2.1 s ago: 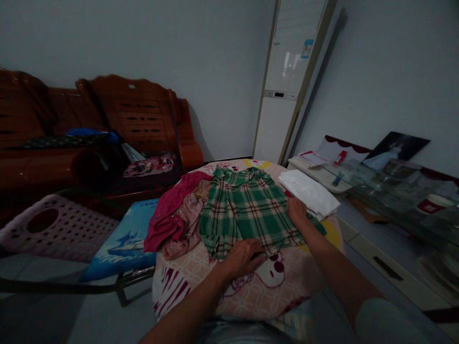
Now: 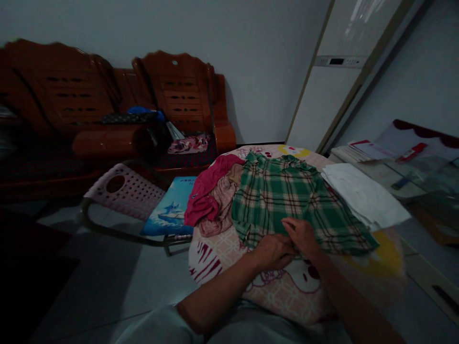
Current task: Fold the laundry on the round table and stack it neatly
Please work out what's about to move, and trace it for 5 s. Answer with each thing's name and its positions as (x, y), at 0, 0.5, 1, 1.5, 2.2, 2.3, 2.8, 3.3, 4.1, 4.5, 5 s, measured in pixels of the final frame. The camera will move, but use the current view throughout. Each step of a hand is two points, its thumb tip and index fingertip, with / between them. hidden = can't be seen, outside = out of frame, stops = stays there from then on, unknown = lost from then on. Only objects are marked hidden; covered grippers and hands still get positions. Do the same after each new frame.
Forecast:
left hand: (294, 260)/(297, 260) (244, 218)/(246, 219) (224, 219)/(228, 220) (230, 221)/(231, 220) (231, 212)/(232, 207) (227, 213)/(229, 208) (219, 222)/(223, 216) (221, 221)/(224, 218) (225, 221)/(226, 219) (229, 217)/(230, 211) (218, 225)/(223, 219)
right hand: (284, 224)/(279, 224) (288, 234)/(285, 234) (289, 235)/(286, 237) (289, 235)/(286, 238) (288, 236)/(286, 238) (288, 236)/(286, 238) (292, 237)/(287, 234) (339, 239)/(332, 233) (347, 242)/(340, 236) (340, 245)/(334, 242) (356, 250)/(347, 246)

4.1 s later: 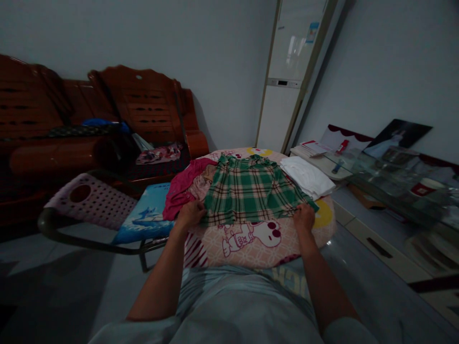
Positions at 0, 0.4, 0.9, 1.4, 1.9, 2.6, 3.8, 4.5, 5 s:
left hand: (202, 212)/(203, 211) (205, 207)/(206, 202) (196, 215)/(200, 210) (197, 218)/(201, 213) (206, 192)/(207, 194) (218, 185)/(220, 185) (221, 170)/(220, 172) (217, 168)/(214, 168) (216, 167)/(214, 167)
right hand: (299, 211)/(295, 208) (295, 214)/(291, 213) (305, 215)/(300, 214) (310, 215)/(310, 216) (286, 188)/(286, 189) (281, 193)/(280, 193) (281, 193)/(279, 192) (281, 195)/(279, 193) (277, 178)/(277, 181)

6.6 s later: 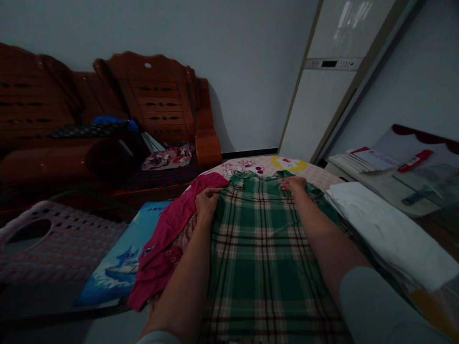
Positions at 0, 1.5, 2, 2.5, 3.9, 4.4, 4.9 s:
green plaid shirt: (265, 247) (279, 243) (281, 248) (285, 254) (303, 248) (308, 246) (309, 246)
left hand: (217, 197)/(219, 191) (207, 209)/(210, 202) (215, 242)/(211, 243) (216, 261)/(210, 239) (234, 179)/(235, 179) (259, 191)/(260, 190) (266, 192)/(270, 189)
right hand: (284, 175)/(283, 178) (317, 254)/(319, 237) (311, 278)/(308, 255) (306, 287)/(297, 270) (265, 289)/(262, 269) (289, 300)/(290, 302) (297, 298)/(296, 268)

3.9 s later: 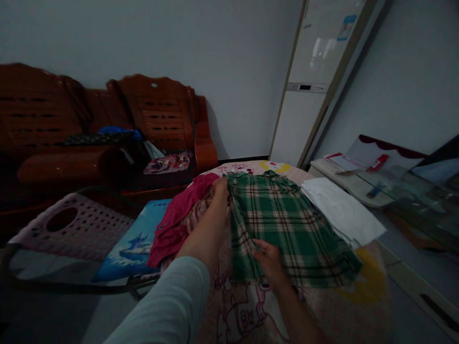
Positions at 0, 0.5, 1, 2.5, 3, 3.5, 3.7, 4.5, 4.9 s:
green plaid shirt: (281, 225) (285, 223) (286, 225) (284, 223) (273, 226) (258, 227) stops
left hand: (228, 177)/(228, 177) (248, 187)/(250, 186) (254, 187)/(257, 185) unknown
right hand: (250, 249)/(250, 240) (268, 257)/(269, 259) (275, 259)/(276, 240) (247, 276)/(241, 273) (228, 271)/(224, 274) (206, 285)/(203, 285) (204, 301)/(205, 295) (337, 259)/(331, 261) (336, 257)/(331, 260)

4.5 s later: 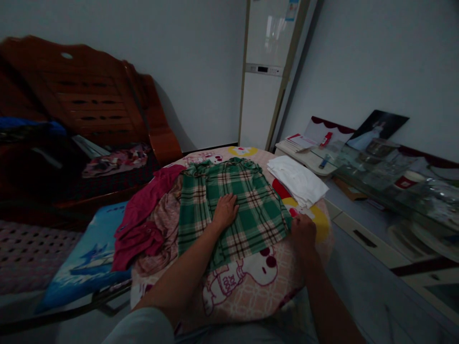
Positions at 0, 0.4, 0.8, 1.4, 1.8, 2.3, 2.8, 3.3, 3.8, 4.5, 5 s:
left hand: (237, 206)/(237, 198) (237, 206)/(237, 198) (237, 206)/(237, 198) (246, 214)/(248, 203) (250, 220)/(253, 207) (251, 221)/(253, 207) (252, 221)/(254, 208) (234, 204)/(241, 202) (233, 216)/(236, 202) (246, 236)/(251, 217) (215, 189)/(214, 184)
right hand: (297, 220)/(292, 222) (296, 218)/(292, 222) (301, 215)/(300, 219) (300, 214)/(299, 216) (251, 201)/(249, 193) (242, 191)/(243, 183) (253, 181)/(255, 176) (237, 204)/(235, 205) (265, 210)/(271, 200) (272, 210)/(277, 202) (214, 245)/(220, 245)

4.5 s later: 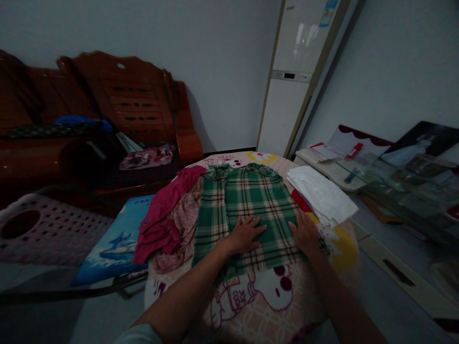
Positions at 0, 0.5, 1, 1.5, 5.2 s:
green plaid shirt: (250, 216) (253, 218) (256, 218) (260, 217) (241, 216)
left hand: (260, 247)/(266, 228) (232, 193)/(232, 187) (230, 186)/(226, 182) (238, 184)/(232, 176) (239, 188)/(241, 181)
right hand: (290, 223)/(295, 215) (227, 251)/(233, 253) (230, 257)/(232, 257) (239, 254)/(238, 257) (242, 255)/(236, 258)

